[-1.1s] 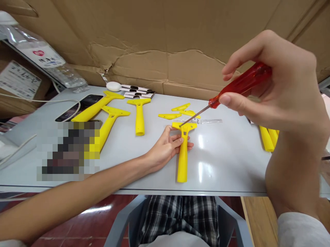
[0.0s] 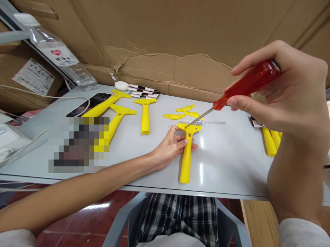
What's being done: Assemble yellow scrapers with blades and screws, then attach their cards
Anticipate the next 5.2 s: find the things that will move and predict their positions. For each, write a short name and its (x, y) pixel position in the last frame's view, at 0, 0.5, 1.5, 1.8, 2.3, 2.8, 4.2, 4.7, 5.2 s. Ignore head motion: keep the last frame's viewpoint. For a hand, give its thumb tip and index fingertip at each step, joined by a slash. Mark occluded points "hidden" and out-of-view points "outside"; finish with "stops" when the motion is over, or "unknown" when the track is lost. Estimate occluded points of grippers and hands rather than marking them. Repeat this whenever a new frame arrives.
red-handled screwdriver: (230, 95) (245, 92) (228, 126) stops
yellow scraper: (187, 150) (189, 149) (198, 145) (199, 144) (200, 148) stops
left hand: (191, 138)/(184, 132) (195, 138)/(187, 121) (197, 130)/(195, 123) (196, 129)/(194, 123) (178, 152)/(178, 142) (177, 150)/(176, 133) (176, 150)/(176, 133) (176, 151)/(176, 138) (176, 151)/(176, 139)
right hand: (220, 108)/(229, 76) (257, 84)/(270, 69) (233, 130)/(233, 129) (234, 130)/(232, 128) (226, 145)/(224, 134) (212, 153)/(219, 134) (212, 158)/(214, 138) stops

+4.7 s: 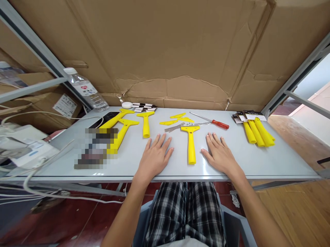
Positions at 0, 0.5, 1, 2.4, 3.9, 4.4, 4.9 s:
black and white packaging card: hidden hidden hidden hidden (156, 109) (162, 108) (168, 108)
left hand: (171, 148)/(171, 138) (171, 148)/(172, 139) (175, 123)/(176, 120) (152, 112)/(156, 107) (150, 108)/(149, 107) unknown
right hand: (201, 149)/(205, 136) (201, 150)/(205, 137) (206, 124)/(204, 122) (209, 119)/(206, 120) (206, 120)/(204, 121) stops

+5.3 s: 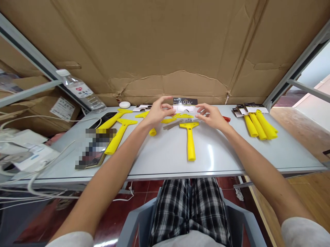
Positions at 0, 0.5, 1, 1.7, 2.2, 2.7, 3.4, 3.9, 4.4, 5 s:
yellow scraper: (190, 140) (190, 140) (190, 140) (190, 140) (187, 139) (188, 137) (189, 135) (188, 135) (191, 142) (196, 151)
black and white packaging card: (185, 106) (188, 111) (188, 112) (193, 137) (195, 160) (193, 161) (194, 151) (194, 148) (195, 142) (201, 143)
left hand: (175, 111)/(172, 98) (181, 117)/(180, 104) (181, 117)/(180, 105) (183, 121)/(186, 116) (184, 127)/(189, 126) unknown
right hand: (196, 116)/(195, 108) (196, 114)/(199, 104) (195, 115)/(197, 106) (202, 142)/(205, 144) (204, 167)/(211, 170) (204, 168)/(207, 169) (203, 158)/(206, 160) (204, 154)/(205, 154) (206, 151)/(209, 136) (199, 159)/(199, 153)

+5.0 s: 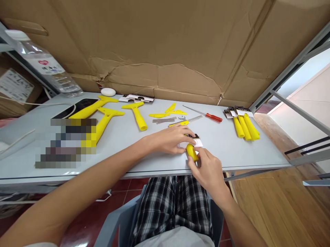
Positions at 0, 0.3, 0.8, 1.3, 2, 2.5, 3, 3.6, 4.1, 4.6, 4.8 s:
yellow scraper: (190, 149) (190, 147) (190, 145) (190, 145) (186, 142) (185, 141) (185, 141) (185, 141) (185, 141) (189, 144) (194, 147)
black and white packaging card: (195, 141) (192, 135) (187, 132) (186, 128) (187, 124) (182, 124) (182, 124) (182, 124) (182, 124) (182, 125) (185, 127)
left hand: (186, 148)/(195, 146) (183, 140)/(191, 139) (184, 135)/(185, 127) (183, 133)/(179, 125) (180, 129)/(188, 129) (178, 133)/(182, 124) (172, 145)/(170, 134) stops
right hand: (192, 156)/(192, 151) (194, 162)/(193, 155) (195, 163)/(193, 155) (193, 164)/(193, 156) (187, 146)/(187, 142) (195, 142)/(194, 135) (194, 146)/(198, 133) (193, 146)/(197, 132) (192, 136)/(193, 134) (185, 133)/(185, 129) (190, 137)/(188, 131)

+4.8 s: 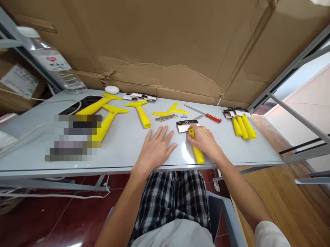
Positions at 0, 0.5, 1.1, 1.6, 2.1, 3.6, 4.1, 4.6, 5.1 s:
red-handled screwdriver: (206, 115) (206, 115) (206, 115) (206, 115) (199, 123) (202, 113) stops
yellow scraper: (195, 145) (232, 132) (228, 126) stops
black and white packaging card: (188, 126) (222, 114) (224, 112) (222, 114) stops
yellow scraper: (142, 114) (142, 114) (142, 114) (142, 114) (142, 114) (163, 124) (181, 139) (187, 140) (187, 140)
yellow scraper: (106, 123) (106, 123) (106, 123) (108, 127) hidden (129, 131) stops
yellow scraper: (95, 107) (95, 107) (95, 107) (106, 101) hidden (134, 113) stops
left hand: (175, 143)/(173, 132) (174, 143)/(174, 132) (134, 119)/(129, 112) (122, 110)/(111, 107) unknown
right hand: (192, 135)/(190, 129) (227, 122)/(225, 118) (224, 118)/(226, 115) (223, 119)/(224, 117) (202, 124)/(204, 122) (206, 116)/(206, 114) (206, 117)/(205, 114) (207, 118)/(205, 113) (206, 116)/(202, 116)

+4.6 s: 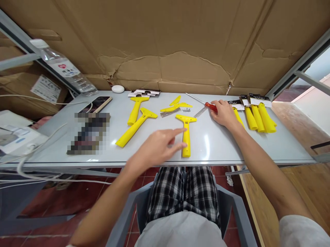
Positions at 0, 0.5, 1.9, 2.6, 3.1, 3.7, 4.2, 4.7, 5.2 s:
thin metal blade: (201, 113) (201, 113) (197, 114) (199, 110) (176, 114) (182, 111) (184, 111) (187, 116) (186, 115)
left hand: (186, 142)/(186, 130) (166, 112)/(167, 108) (176, 120)/(178, 119) (176, 120)/(178, 120) (176, 117)/(181, 110) (177, 115)/(180, 112) (180, 116)/(180, 115) (180, 119)/(182, 118) (180, 121)/(182, 120)
right hand: (212, 110)/(211, 105) (212, 107)/(207, 108) (206, 115)/(202, 113) (208, 111)/(203, 112) (193, 113)/(193, 113) (194, 119)/(193, 116) (198, 120)/(196, 121) (196, 123)/(194, 123) (198, 123)/(194, 123)

